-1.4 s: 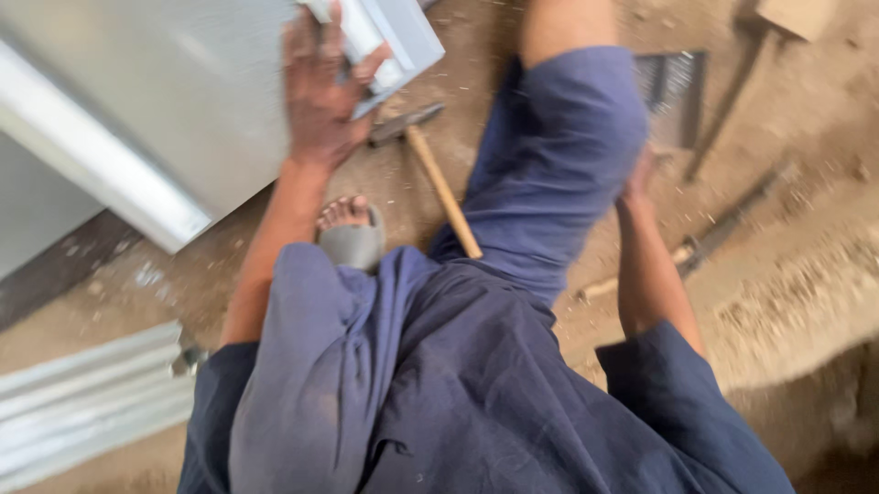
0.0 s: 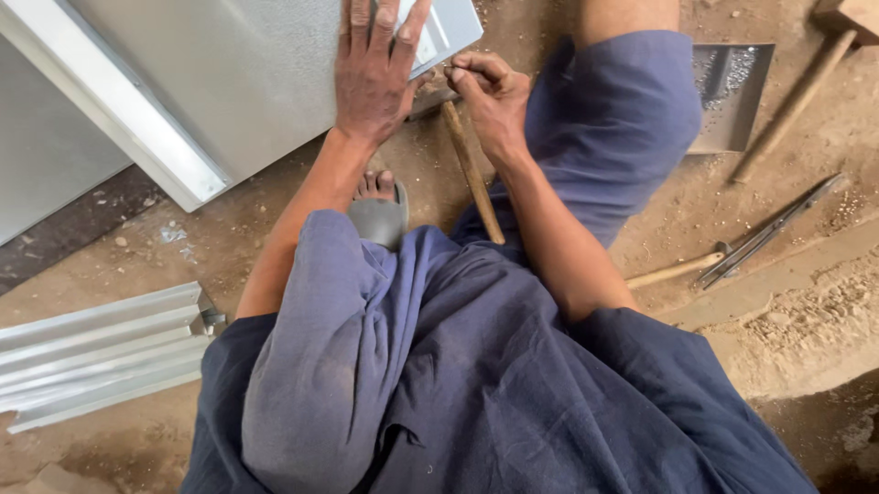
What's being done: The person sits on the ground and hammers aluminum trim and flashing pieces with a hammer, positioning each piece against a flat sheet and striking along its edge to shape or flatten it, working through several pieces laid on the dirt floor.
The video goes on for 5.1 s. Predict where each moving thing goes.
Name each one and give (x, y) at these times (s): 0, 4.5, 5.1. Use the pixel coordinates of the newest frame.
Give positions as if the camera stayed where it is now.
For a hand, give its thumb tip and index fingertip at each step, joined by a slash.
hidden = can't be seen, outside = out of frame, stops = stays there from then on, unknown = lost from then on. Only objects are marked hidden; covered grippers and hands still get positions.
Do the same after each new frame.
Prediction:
metal panel with two attached ribs: (240, 75) outside outside
left hand: (431, 70)/(420, 2) (391, 75)/(355, 23) (325, 56)/(366, 19)
right hand: (458, 73)/(458, 65) (730, 63)/(730, 55) unknown

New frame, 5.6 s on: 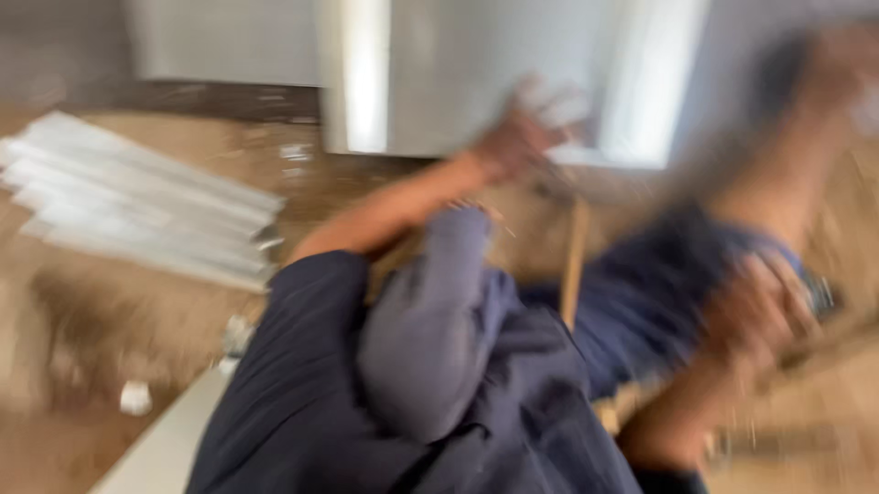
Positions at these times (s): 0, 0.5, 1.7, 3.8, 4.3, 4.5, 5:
wooden-handled metal hammer: (574, 254) (574, 254) (574, 254) (636, 244) (644, 221) (629, 240) (623, 202)
metal panel with two attached ribs: (501, 69) (459, 107) (447, 102) (441, 130) (447, 119) (441, 133) (450, 116)
right hand: (741, 258)/(752, 253) (578, 189)/(584, 182) (682, 180)/(661, 170) (615, 264)/(602, 273) (628, 281)/(599, 293) (606, 249)/(592, 265) (608, 251)/(595, 269)

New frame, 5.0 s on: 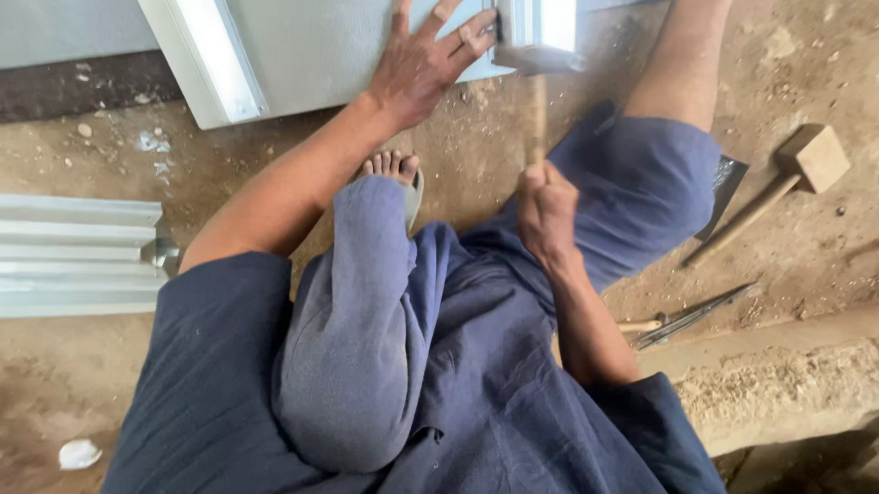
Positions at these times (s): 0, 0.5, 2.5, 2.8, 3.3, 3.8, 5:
wooden-handled metal hammer: (537, 113) (518, 163) (477, 144) stops
metal panel with two attached ribs: (323, 48) (324, 66) hidden hidden hidden hidden hidden
plain flat metal sheet: (69, 27) (69, 27) (69, 27) (69, 27) (69, 27) outside outside
left hand: (438, 58)/(485, 34) (450, 74)/(486, 38) outside (282, 43)/(270, 21) (225, 52)/(217, 41) (289, 37)/(305, 1) (180, 12)/outside
right hand: (533, 170)/(524, 190) (533, 204)/(527, 238) unknown

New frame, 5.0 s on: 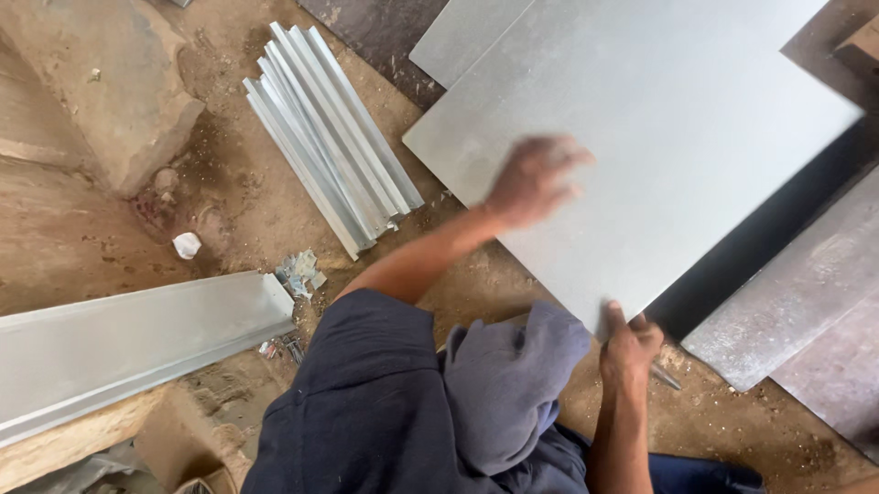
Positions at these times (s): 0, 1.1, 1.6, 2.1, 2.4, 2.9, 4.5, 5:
plain flat metal sheet: (639, 137) (875, 475) outside outside outside stops
folded metal channel strip: hidden hidden hidden hidden hidden (338, 163) (717, 366) (719, 362)
left hand: (584, 187)/(593, 155) (735, 292)/(721, 281) unknown
right hand: (627, 299)/(625, 312) outside unknown

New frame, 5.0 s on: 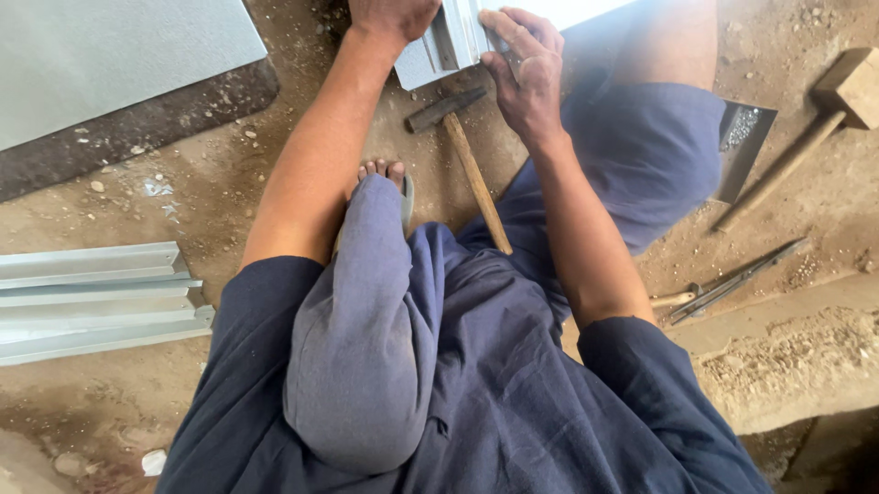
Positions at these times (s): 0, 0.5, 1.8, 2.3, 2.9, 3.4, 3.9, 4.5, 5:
folded metal channel strip: (457, 30) outside outside outside outside outside outside outside outside
right hand: (484, 58)/(489, 16) (484, 43)/(486, 5) (483, 33)/outside (492, 49)/(491, 10) (490, 45)/(488, 6) (492, 43)/(489, 4) (618, 34)/outside (680, 99)/(678, 96) (690, 106)/(690, 106)

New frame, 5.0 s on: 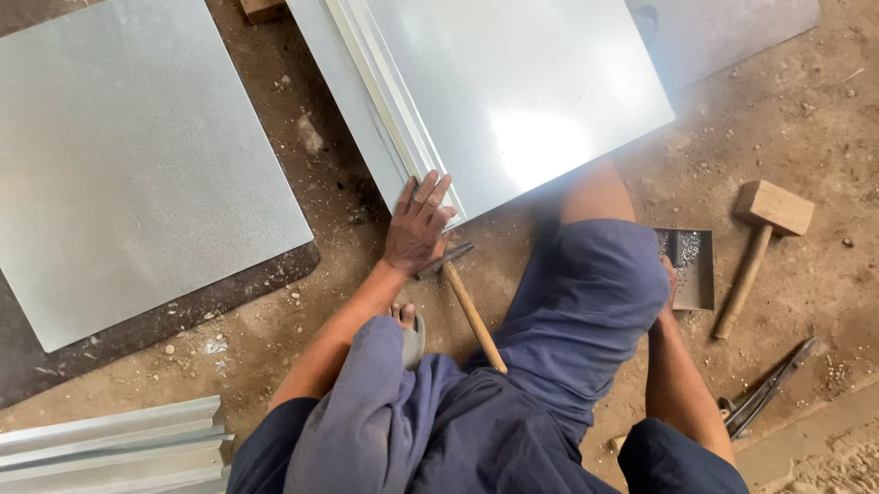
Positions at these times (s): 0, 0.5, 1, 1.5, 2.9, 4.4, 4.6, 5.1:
wooden-handled metal hammer: (466, 302) (466, 302) (466, 302) (466, 302) (466, 302) (496, 253) (507, 267) (501, 249)
folded metal channel strip: (387, 96) (406, 136) (407, 125) (447, 208) stops
left hand: (447, 224)/(450, 215) (450, 228)/(451, 214) (436, 218)/(454, 214) (434, 224)/(450, 222) (426, 231)/(449, 225) (453, 235)/(446, 217) stops
right hand: (633, 244)/(635, 243) (665, 248)/(660, 263) (580, 235)/(573, 237) (476, 248)/(474, 243) (486, 224)/(480, 219) (521, 292)/(527, 315) stops

